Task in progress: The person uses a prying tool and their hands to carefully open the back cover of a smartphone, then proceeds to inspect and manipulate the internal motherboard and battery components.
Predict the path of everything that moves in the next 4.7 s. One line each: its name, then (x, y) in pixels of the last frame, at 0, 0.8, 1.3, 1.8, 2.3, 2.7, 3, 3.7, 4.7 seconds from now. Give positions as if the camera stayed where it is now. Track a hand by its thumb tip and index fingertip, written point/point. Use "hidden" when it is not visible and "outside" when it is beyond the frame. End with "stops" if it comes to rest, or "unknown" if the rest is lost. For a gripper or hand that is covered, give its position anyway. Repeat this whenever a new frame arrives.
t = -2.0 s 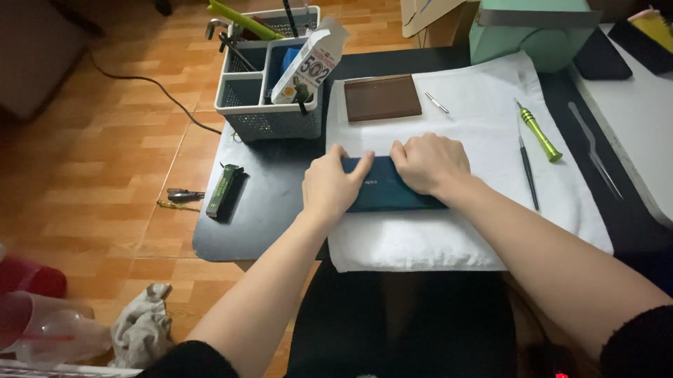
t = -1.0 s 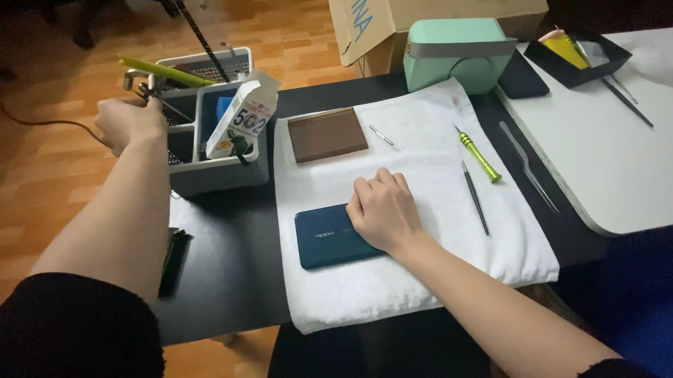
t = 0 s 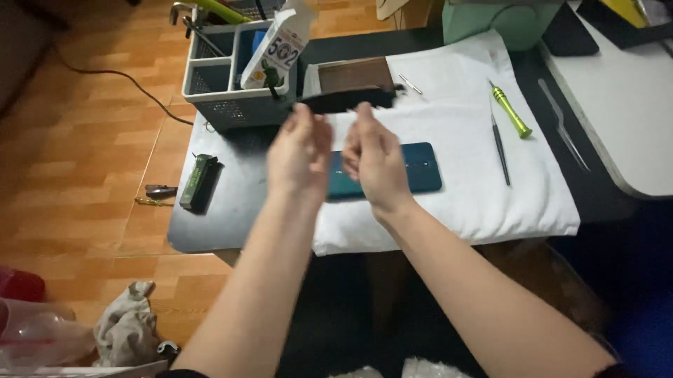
black knife-shaped prying tool: (345, 100) (497, 132) (469, 137) (490, 145) (510, 172) (490, 151) (480, 154) (467, 154) (498, 153)
left hand: (304, 100)/(306, 116) (394, 146)/(397, 138) (408, 155)/(409, 145) (402, 152)/(409, 146) (395, 149)/(402, 144) stops
right hand: (365, 103)/(353, 149) (491, 131)/(510, 172) (466, 133)/(490, 155) (484, 153)/(481, 153) (507, 158)/(515, 200) (503, 142)/(499, 151) (499, 134)/(482, 146) (484, 125)/(473, 150) (515, 133)/(509, 148)

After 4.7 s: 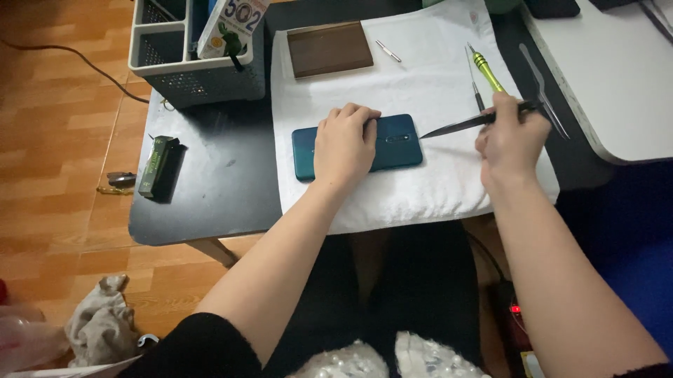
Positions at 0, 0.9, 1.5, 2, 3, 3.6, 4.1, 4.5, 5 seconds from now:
black knife-shaped prying tool: (478, 121) (440, 107) (461, 106) (463, 104) (422, 127) (425, 130) (454, 125) (507, 130) (483, 151)
left hand: (371, 125)/(377, 116) (370, 123)/(378, 116) (370, 124)/(378, 118) (370, 123)/(377, 117) (370, 122)/(376, 115) (370, 122)/(377, 116) (371, 125)/(377, 116) (365, 127)/(379, 116) (394, 134)/(386, 127)
right hand: (496, 98)/(490, 114) (447, 78)/(449, 98) (471, 85)/(469, 100) (475, 74)/(470, 98) (436, 98)/(417, 118) (435, 100)/(419, 120) (461, 100)/(442, 120) (541, 125)/(519, 124) (517, 155)/(515, 157)

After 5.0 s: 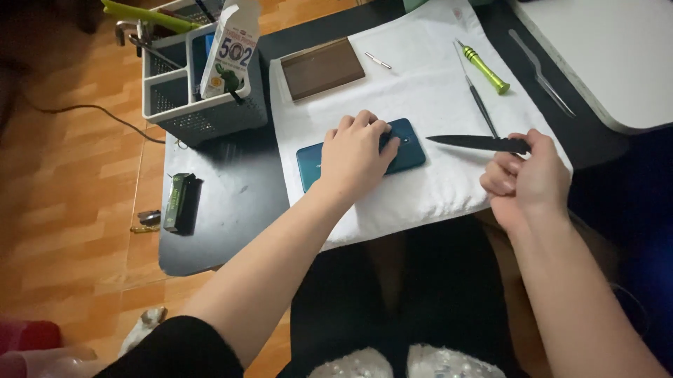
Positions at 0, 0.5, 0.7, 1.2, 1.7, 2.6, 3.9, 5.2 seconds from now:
black knife-shaped prying tool: (484, 143) (494, 129) (473, 144) (438, 144) (432, 143) (432, 143) (431, 145) (436, 159)
left hand: (394, 139)/(386, 134) (407, 160)/(387, 139) (410, 162)/(394, 131) stops
right hand: (519, 142)/(517, 144) (516, 142)/(501, 145) (471, 156)/(457, 152) (451, 149)/(449, 145) (439, 152)/(440, 148) (440, 152)/(441, 149) (446, 147)/(442, 144) (446, 162)/(446, 159)

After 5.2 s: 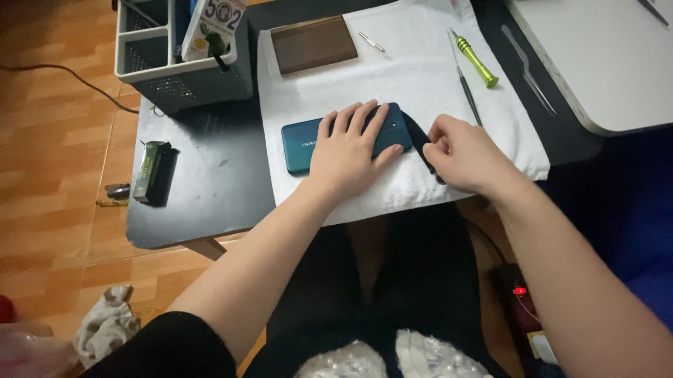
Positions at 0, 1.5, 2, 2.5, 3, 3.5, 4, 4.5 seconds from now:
teal Oppo smartphone: (347, 139) (347, 138) (347, 139) (346, 139) (347, 138) (338, 141) (331, 134) (329, 138)
black knife-shaped prying tool: (422, 145) (418, 135) (419, 139) (423, 149) (450, 147) (467, 124) (388, 106) (398, 92)
left hand: (400, 145)/(386, 109) (400, 146)/(386, 110) (399, 145)/(386, 109) (399, 145)/(385, 109) (395, 144)/(384, 101) (393, 125)/(380, 82) (356, 84)/(331, 79) (357, 90)/(334, 88)
right hand: (432, 149)/(431, 146) (429, 141)/(428, 136) (430, 145)/(430, 139) (433, 157)/(433, 149) (457, 153)/(458, 152) (469, 136)/(465, 131) (398, 118)/(395, 109) (412, 99)/(401, 89)

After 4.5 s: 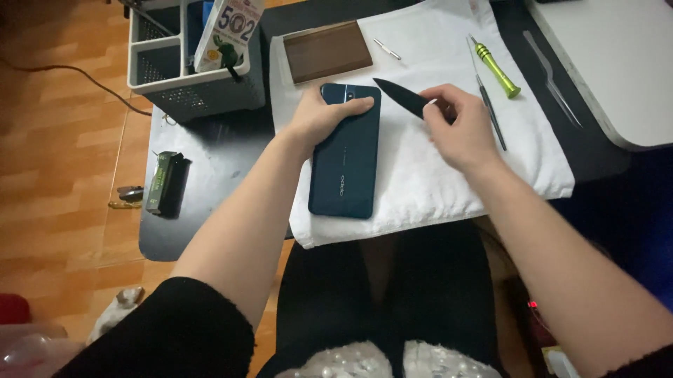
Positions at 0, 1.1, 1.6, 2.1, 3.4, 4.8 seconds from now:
black knife-shaped prying tool: (416, 104) (420, 95) (424, 86) (422, 99) (389, 122) (392, 155)
left hand: (375, 104)/(351, 100) (376, 107)/(351, 102) (373, 103)/(348, 95) (369, 96)/(343, 96) (362, 81)/(335, 89) (358, 84)/(332, 88)
right hand: (431, 112)/(419, 101) (437, 99)/(423, 90) (445, 82)/(426, 80) (432, 102)/(428, 94) (397, 127)/(396, 121) (395, 160)/(394, 157)

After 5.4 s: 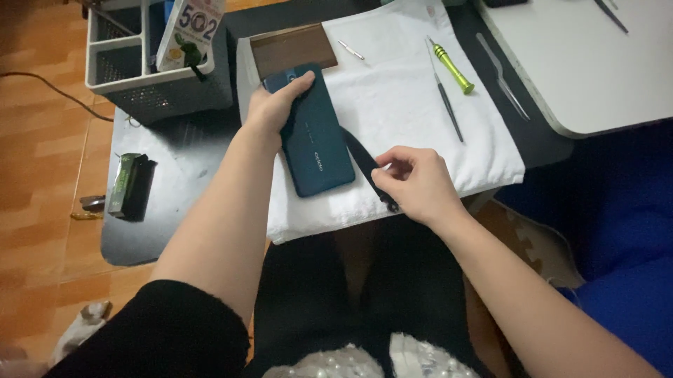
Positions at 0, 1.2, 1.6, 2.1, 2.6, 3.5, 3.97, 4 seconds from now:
teal Oppo smartphone: (309, 130) (286, 120) (266, 129) (318, 134) (311, 135) (319, 144) stops
black knife-shaped prying tool: (369, 169) (399, 124) (377, 86) (403, 47) (403, 50) (376, 93) (369, 102) (369, 102)
left hand: (312, 74)/(285, 86) (244, 75)/(223, 122) (214, 91)/(206, 127) (270, 133)/(267, 121) (318, 90)/(308, 109) (329, 112)/(309, 128) (320, 108)/(310, 128) (319, 108)/(310, 128)
right hand: (376, 173)/(374, 171) (388, 131)/(393, 127) (333, 120)/(360, 106) (367, 98)/(388, 74) (364, 100)/(387, 78) (359, 94)/(382, 112) (374, 99)/(368, 100) (374, 101)/(368, 101)

